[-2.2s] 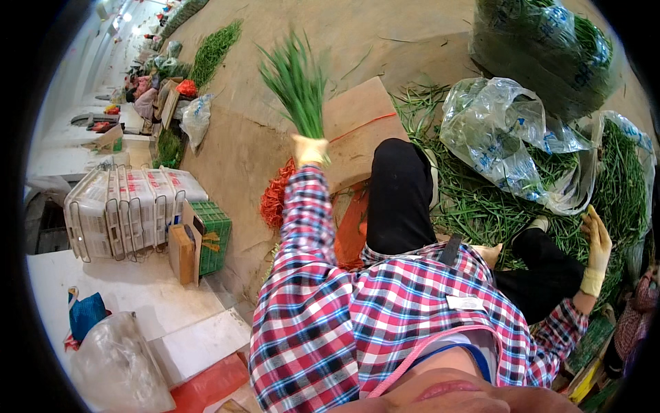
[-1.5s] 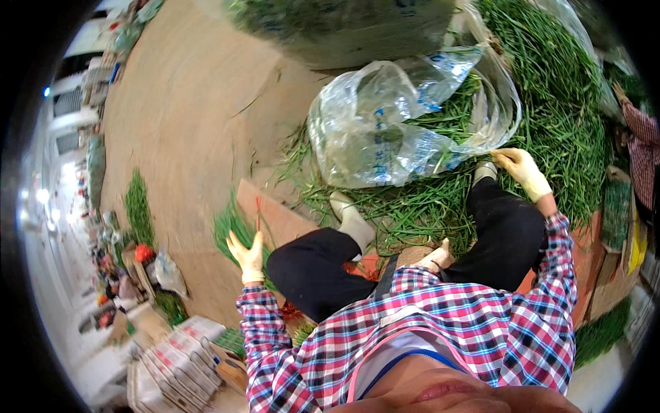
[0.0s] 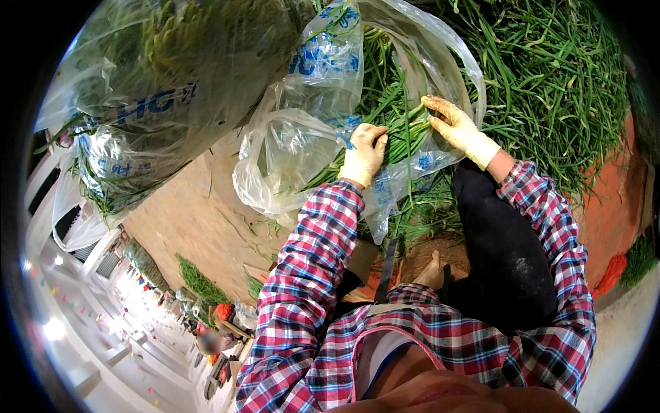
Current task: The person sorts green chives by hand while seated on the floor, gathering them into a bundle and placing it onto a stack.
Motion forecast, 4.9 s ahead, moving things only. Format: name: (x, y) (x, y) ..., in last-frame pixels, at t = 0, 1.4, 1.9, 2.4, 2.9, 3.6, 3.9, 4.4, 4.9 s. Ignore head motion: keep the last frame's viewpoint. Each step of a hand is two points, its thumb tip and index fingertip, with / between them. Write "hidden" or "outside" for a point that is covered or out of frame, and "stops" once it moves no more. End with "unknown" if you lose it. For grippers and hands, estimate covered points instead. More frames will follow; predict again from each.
large bunch of green chives: (378, 60) (378, 60) (378, 60) (378, 60) (378, 60) (374, 58) (342, 76) (345, 73) (382, 64)
open clear plastic bag with blue print: (356, 124) (362, 117) (362, 118) (365, 114) (368, 108) (368, 113) (364, 122) (363, 121) (370, 116)
loose handful of green chives: (390, 134) (398, 135) (404, 132) (397, 132) (397, 128) (396, 133) (395, 141) stops
left hand: (385, 137)/(385, 131) (403, 148)/(393, 114) (391, 129)/(376, 86) (378, 68)/(317, 51) (384, 69)/(336, 28) (371, 80)/(333, 59) (323, 92)/(327, 82) (350, 101)/(339, 76) (377, 89)/(358, 64)
right hand: (430, 120)/(422, 101) (504, 74)/(475, 59) (435, 137)/(437, 131) (430, 129)/(432, 128) (431, 131)/(436, 130) (431, 129)/(433, 127) (435, 123)/(431, 117) (368, 92)/(359, 69) (392, 70)/(383, 58)

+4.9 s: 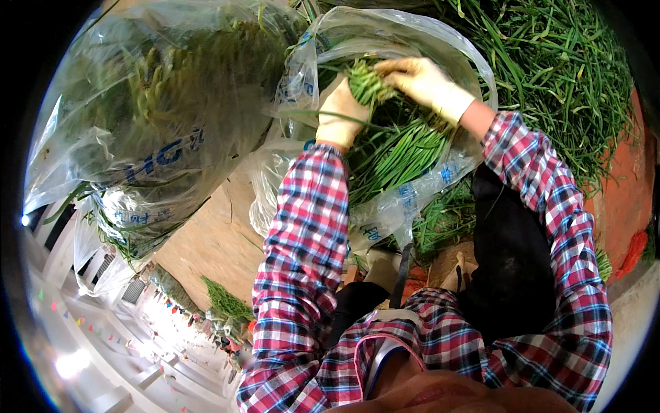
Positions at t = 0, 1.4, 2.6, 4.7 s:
large bunch of green chives: (369, 87) (356, 97) (325, 122) (231, 272)
open clear plastic bag with blue print: (371, 129) (374, 139) (369, 140) (269, 137)
left hand: (374, 101)/(351, 78) (348, 121)/(323, 84) (353, 128)/(328, 99) (345, 199)/(334, 179)
right hand: (385, 81)/(374, 69) (393, 97)/(382, 80) (357, 75)/(321, 73) (315, 149)/(291, 157)

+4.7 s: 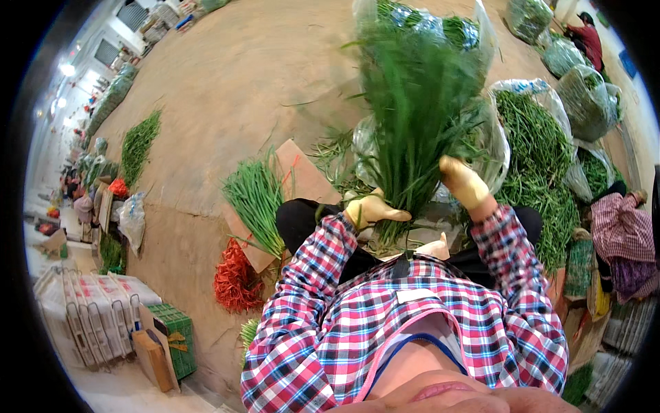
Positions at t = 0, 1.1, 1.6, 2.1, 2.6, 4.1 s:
large bunch of green chives: (412, 129) (413, 193) (386, 156) (365, 217) (364, 236) (352, 239)
left hand: (403, 218)/(410, 203) (414, 233)/(411, 214) (398, 168)/(409, 140) (352, 285)/(365, 258) (340, 301)/(354, 266) (329, 297)/(343, 273)
right hand: (440, 179)/(426, 164) (414, 226)/(409, 214) (404, 226)/(402, 200) (439, 156)/(418, 152) (440, 205)/(440, 193) (425, 203)/(424, 196)

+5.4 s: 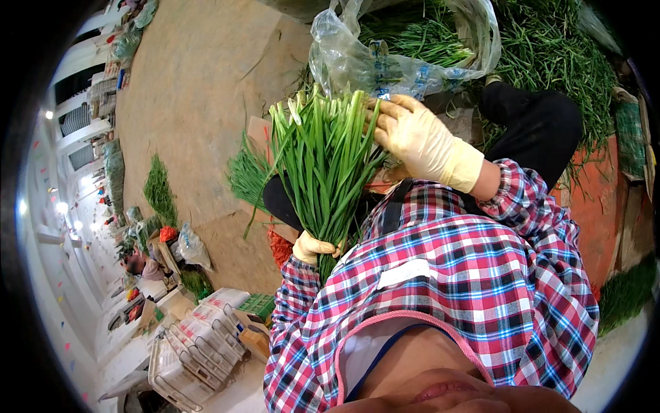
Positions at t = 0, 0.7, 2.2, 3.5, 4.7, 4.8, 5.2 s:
large bunch of green chives: (326, 176) (332, 176) (350, 182) (335, 191) (370, 172) (371, 173) (365, 173)
left hand: (330, 250)/(341, 233) (344, 244)/(343, 218) (354, 247)/(349, 207) (338, 256)/(335, 222) (342, 238)/(369, 211) (350, 244)/(370, 207) (357, 243)/(370, 206)
right hand: (390, 168)/(380, 134) (474, 43)/(472, 39) (424, 90)/(411, 64) (436, 143)/(424, 124) (395, 137)/(393, 130) (390, 142)/(389, 135) (415, 144)/(408, 135)

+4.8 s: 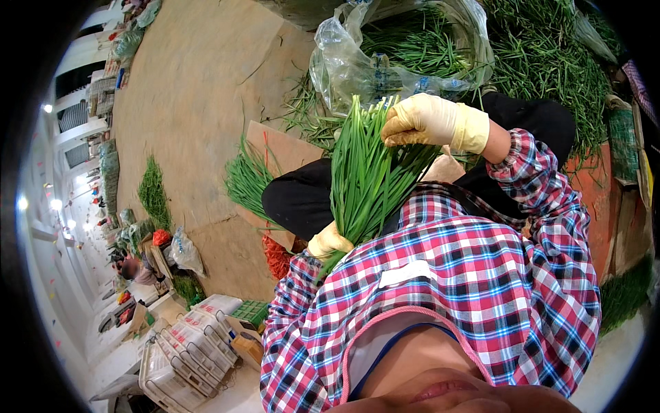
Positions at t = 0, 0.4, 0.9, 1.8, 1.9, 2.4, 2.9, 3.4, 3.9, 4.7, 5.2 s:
large bunch of green chives: (369, 178) (364, 177) (362, 179) (367, 193) (361, 185) (340, 188) (324, 176) (330, 176) (321, 166) (316, 158) (324, 160)
left hand: (348, 248)/(367, 212) (354, 247)/(368, 211) (348, 244)/(351, 220) (334, 231)/(334, 192) (322, 226)/(323, 189) (299, 209)/(309, 172) (287, 216)/(291, 176) (295, 204)/(298, 167) (285, 191)/(291, 160) (283, 184)/(274, 153) (291, 188)/(295, 155)
right hand: (391, 147)/(390, 140) (416, 149)/(409, 141) (422, 125)/(410, 123) (401, 140)/(386, 122) (405, 129)/(393, 120) (375, 167)/(363, 158) (453, 87)/(452, 71) (419, 171)/(403, 167) (398, 147)/(385, 139) (393, 148)/(390, 124) (378, 168)/(359, 154)

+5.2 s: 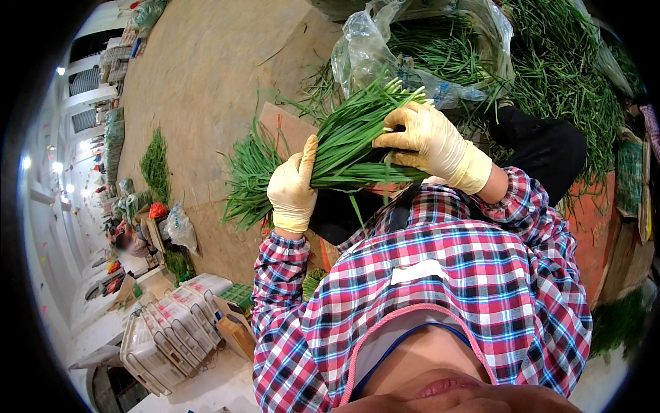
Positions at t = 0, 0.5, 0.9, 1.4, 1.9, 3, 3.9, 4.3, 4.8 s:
large bunch of green chives: (340, 147) (348, 152) (345, 148) (344, 152) (336, 169) (318, 155) (299, 129) (252, 102) (394, 73)
left hand: (302, 171)/(313, 137) (307, 170)/(317, 140) (304, 164)/(315, 136) (294, 166)/(308, 143) (282, 167)/(288, 148) (270, 154)/(283, 132) (262, 125)/(284, 98) (241, 88)/(245, 81) outside
right hand: (394, 160)/(379, 143) (445, 111)/(436, 111) (391, 167)/(381, 150) (416, 137)/(421, 127) (445, 188)/(441, 178) (419, 129)/(416, 127) (371, 165)/(359, 153) (418, 118)/(413, 73) (377, 45)/(357, 51)

